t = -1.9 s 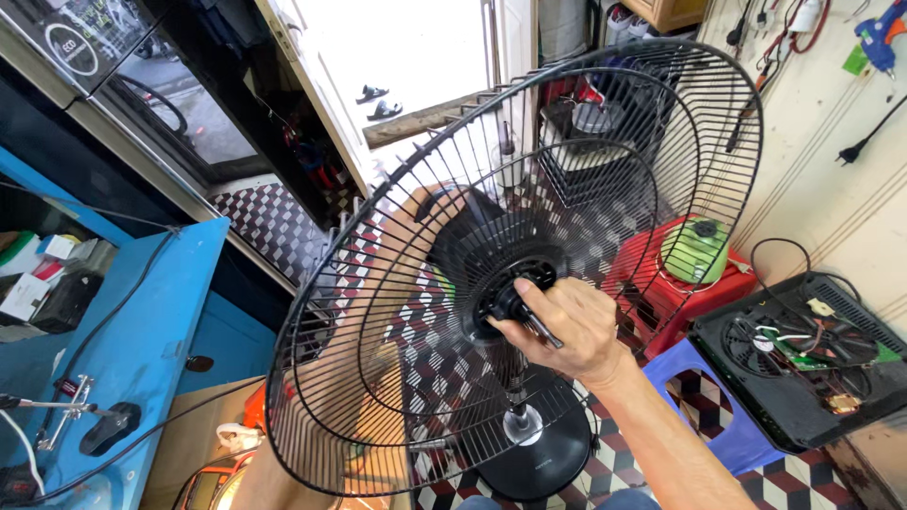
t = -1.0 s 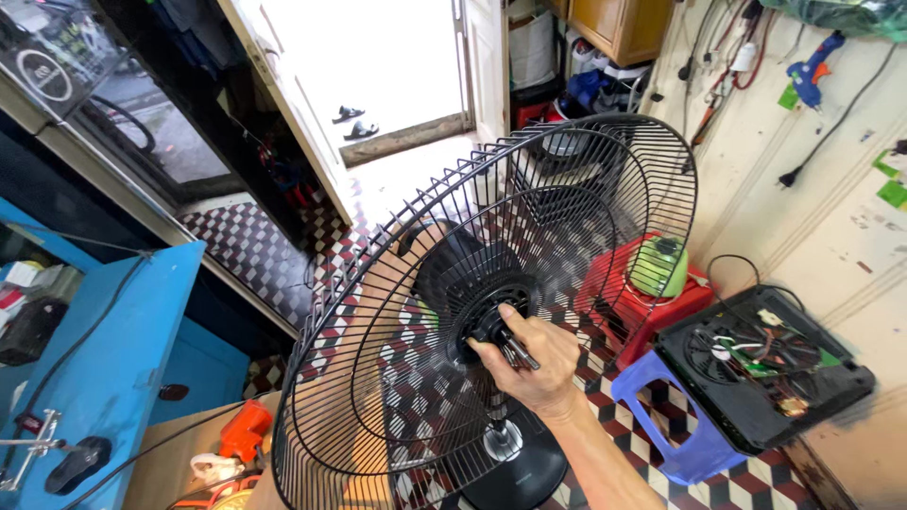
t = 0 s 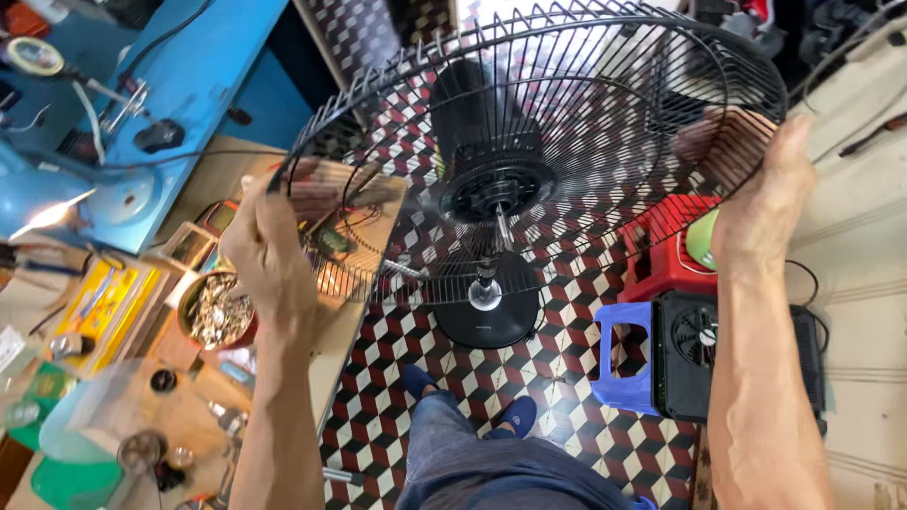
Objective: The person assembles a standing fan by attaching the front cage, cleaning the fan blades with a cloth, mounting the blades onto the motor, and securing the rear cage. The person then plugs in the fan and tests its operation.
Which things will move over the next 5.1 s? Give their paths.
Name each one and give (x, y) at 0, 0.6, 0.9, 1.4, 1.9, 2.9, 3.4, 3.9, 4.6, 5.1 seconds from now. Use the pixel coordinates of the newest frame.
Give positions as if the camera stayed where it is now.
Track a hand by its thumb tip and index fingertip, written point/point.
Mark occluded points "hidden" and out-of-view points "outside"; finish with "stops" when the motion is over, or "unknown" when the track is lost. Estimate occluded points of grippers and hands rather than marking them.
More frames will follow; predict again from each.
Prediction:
black standing fan with wire cage: (496, 177) (468, 215) (288, 341) stops
clear plastic fan blade: (139, 450) (139, 450) (139, 450) (139, 450) (139, 450) (139, 450) (139, 450) (139, 450) (158, 435) (121, 459)
white wiping cloth: (261, 186) (261, 186) (261, 186) (261, 186) (261, 186) (237, 160) (222, 144) (166, 403) (238, 363) (206, 381)
left hand: (262, 186)/(301, 166) (274, 224)/(287, 206) (367, 367)/(356, 351) (176, 507)/(172, 504) (188, 479)/(208, 472) (189, 382)/(198, 379) (81, 374)/(130, 343) (159, 405)/(169, 388) (163, 503)/(184, 487) outside
right hand: (806, 135)/(716, 125) (717, 207)/(682, 202) (560, 351)/(559, 358) (341, 432)/(357, 413) (290, 446)/(307, 426) (232, 177)/(239, 172) (213, 160)/(220, 159) (140, 410)/(133, 393) (209, 374)/(218, 357) (169, 401)/(183, 396)

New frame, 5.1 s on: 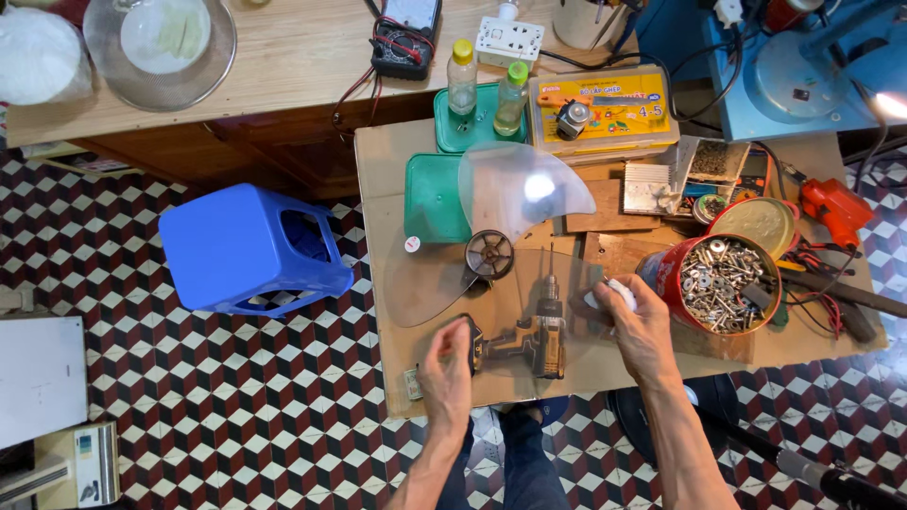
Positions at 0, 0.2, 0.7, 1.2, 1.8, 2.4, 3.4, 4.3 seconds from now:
clear plastic fan blade: (489, 255) (508, 264) (500, 290) (499, 309) (497, 293) (478, 296) (469, 287) (474, 280)
white wiping cloth: (614, 295) (649, 324) (634, 380) (618, 364) (526, 372) (575, 347) (504, 418) (531, 455)
left hand: (466, 334)/(466, 329) (450, 343)/(456, 329) (508, 339)/(511, 288) (512, 323)/(507, 290) (497, 306)/(515, 294) (476, 306)/(490, 285) (467, 290)/(479, 276) (485, 286)/(493, 272)
right hand: (604, 290)/(602, 291) (639, 312)/(633, 311) (625, 358)/(618, 355) (600, 352)/(613, 333) (515, 384)/(520, 363) (546, 383)/(565, 333) (497, 455)/(508, 392) (558, 471)/(542, 443)

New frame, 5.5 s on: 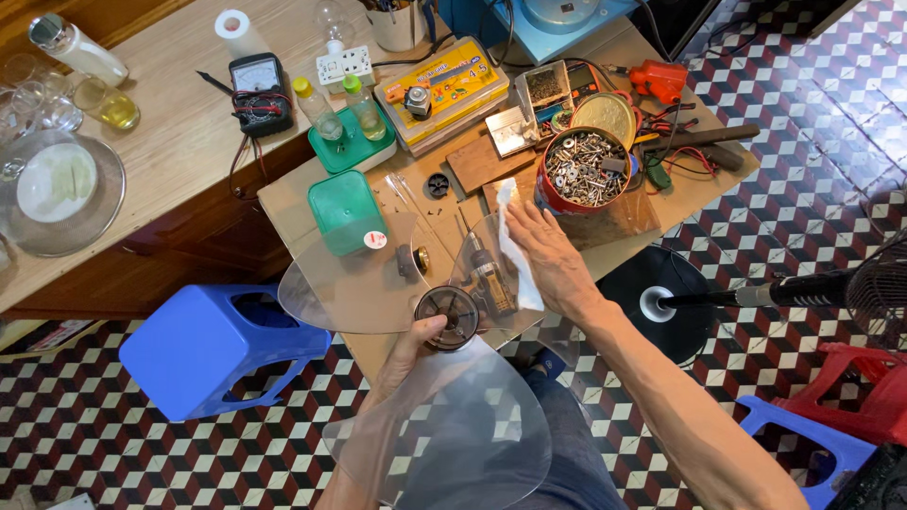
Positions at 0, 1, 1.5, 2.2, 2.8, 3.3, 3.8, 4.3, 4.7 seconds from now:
clear plastic fan blade: (445, 317) (455, 307) (456, 313) (441, 302) (467, 326) (474, 312) (485, 306) (524, 267) (543, 260)
white wiping cloth: (516, 248) (518, 327) (519, 270) (547, 306) (542, 235) (581, 243) (612, 298) (569, 379) (575, 386)
left hand: (438, 319)/(467, 306) (444, 304)/(464, 283) (437, 309)/(473, 314) (429, 296)/(460, 284) (461, 330)/(480, 295) (419, 303)/(489, 293) (416, 290)/(486, 279) (524, 309)/(491, 252) (561, 290)/(502, 240)
right hand: (515, 257)/(502, 221) (519, 320)/(520, 304) (544, 254)/(546, 241) (570, 330)/(563, 310) (562, 235)/(544, 213) (577, 237)/(567, 233) (610, 288)/(601, 289) (553, 338)/(540, 339) (562, 343)/(549, 343)

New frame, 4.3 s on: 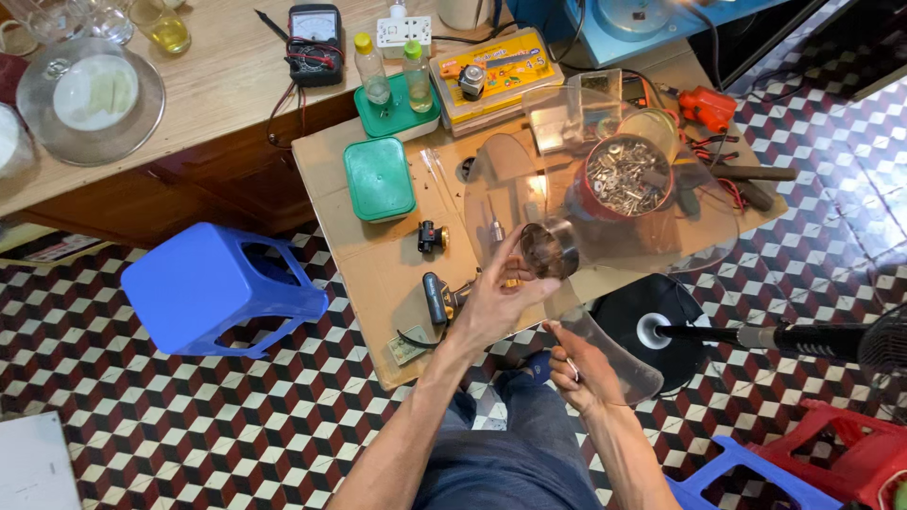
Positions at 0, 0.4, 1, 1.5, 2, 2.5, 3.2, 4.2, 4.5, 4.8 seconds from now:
clear plastic fan blade: (548, 249) (570, 243) (435, 233) (443, 241) (445, 245) (461, 243) (436, 239) (430, 236) (433, 227) (423, 231)
white wiping cloth: (571, 368) (578, 375) (584, 257) (481, 283) (499, 257) (495, 255) (435, 297) (512, 266) (499, 313) (427, 336)
left hand: (552, 284)/(522, 226) (592, 271)/(538, 213) (396, 225)/(461, 212) (407, 243)/(465, 227) (416, 258)/(470, 240) (437, 236)/(500, 227) (417, 236)/(473, 221) (418, 233)/(464, 221) (422, 224)/(466, 212) (410, 229)/(453, 214)
right hand: (561, 327)/(547, 326) (571, 331)/(556, 331) (600, 279)/(600, 264) (488, 284)/(487, 240) (501, 263)/(510, 249) (487, 287)/(492, 255) (461, 344)/(453, 302) (517, 323)/(512, 279) (503, 368)/(500, 320) (465, 389)/(445, 349)

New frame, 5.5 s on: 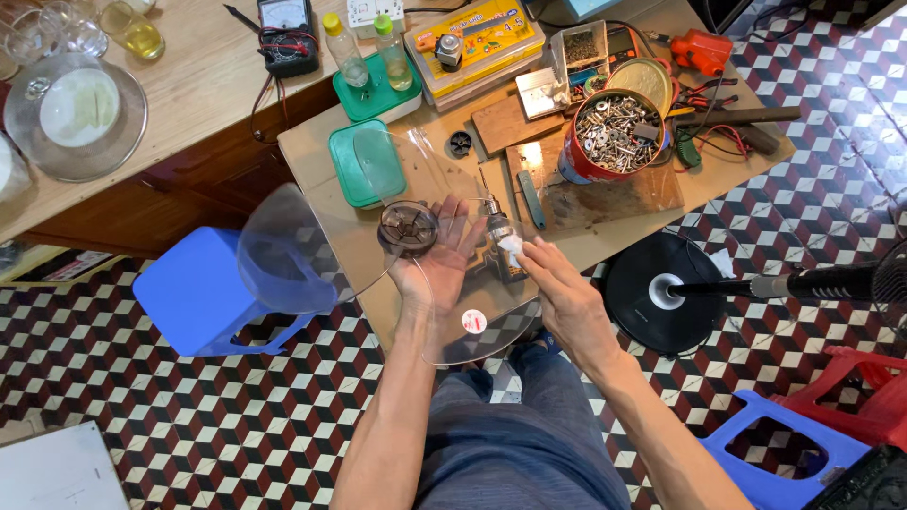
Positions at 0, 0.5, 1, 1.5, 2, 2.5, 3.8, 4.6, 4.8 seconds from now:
clear plastic fan blade: (408, 228) (423, 231) (433, 235) (354, 242) (300, 245) (381, 256) (864, 430) outside outside
white wiping cloth: (512, 248) (541, 234) (538, 248) (448, 302) (500, 178) (511, 195) (511, 195) hidden hidden
round black blade cap nut: (459, 143) (459, 143) (459, 143) (459, 143) (459, 143) (478, 145) outside outside outside
left hand: (399, 228)/(438, 209) (418, 233)/(453, 211) (414, 242)/(459, 212) (343, 245)/(374, 211) (292, 249)/(315, 222) (360, 260)/(378, 241) (851, 393)/(866, 398) outside outside
right hand: (545, 283)/(525, 255) (564, 281)/(550, 247) (558, 264)/(548, 228) (476, 298)/(456, 283) (513, 186)/(515, 174) (482, 171)/(475, 140) (888, 479)/(830, 446) outside outside

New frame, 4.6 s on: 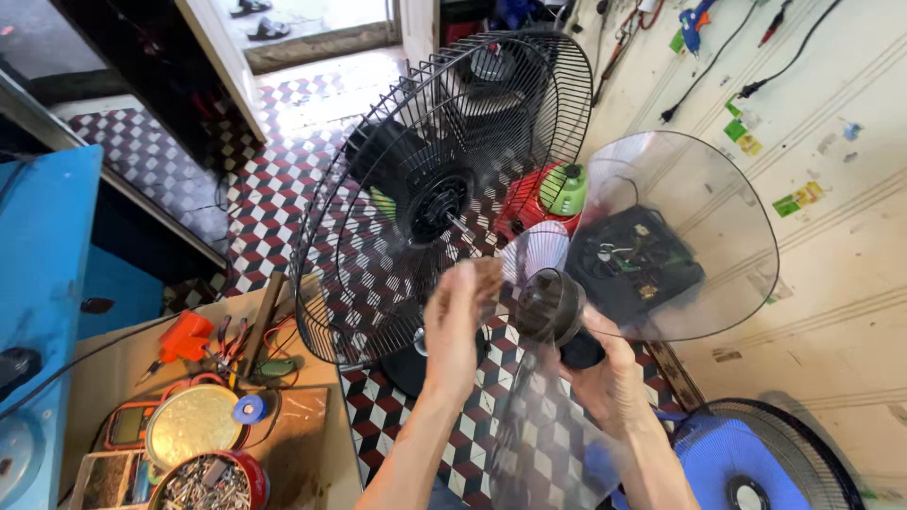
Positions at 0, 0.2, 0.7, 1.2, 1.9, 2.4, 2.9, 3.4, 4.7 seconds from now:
clear plastic fan blade: (548, 306) (552, 300) (555, 297) (597, 329) (499, 270) (486, 261) (485, 260) (478, 252) (458, 256)
round black blade cap nut: (581, 348) (570, 334) (546, 326) (531, 316) (507, 298) (502, 286) (501, 283) (495, 280) (526, 360)
left hand: (479, 277)/(493, 266) (451, 256)/(463, 251) (448, 241)/(463, 235) (458, 238)/(472, 232) (455, 242)/(467, 237) (451, 234)/(468, 222) (448, 222)/(462, 214) (386, 273)/(416, 258) (525, 386)/(518, 333)
right hand: (595, 322)/(570, 304) (594, 307)/(564, 293) (595, 303)/(549, 289) (632, 327)/(601, 298) (484, 301)/(525, 250) (472, 292)/(512, 239) (469, 290)/(512, 238) (461, 285)/(503, 233) (540, 319)/(502, 318)

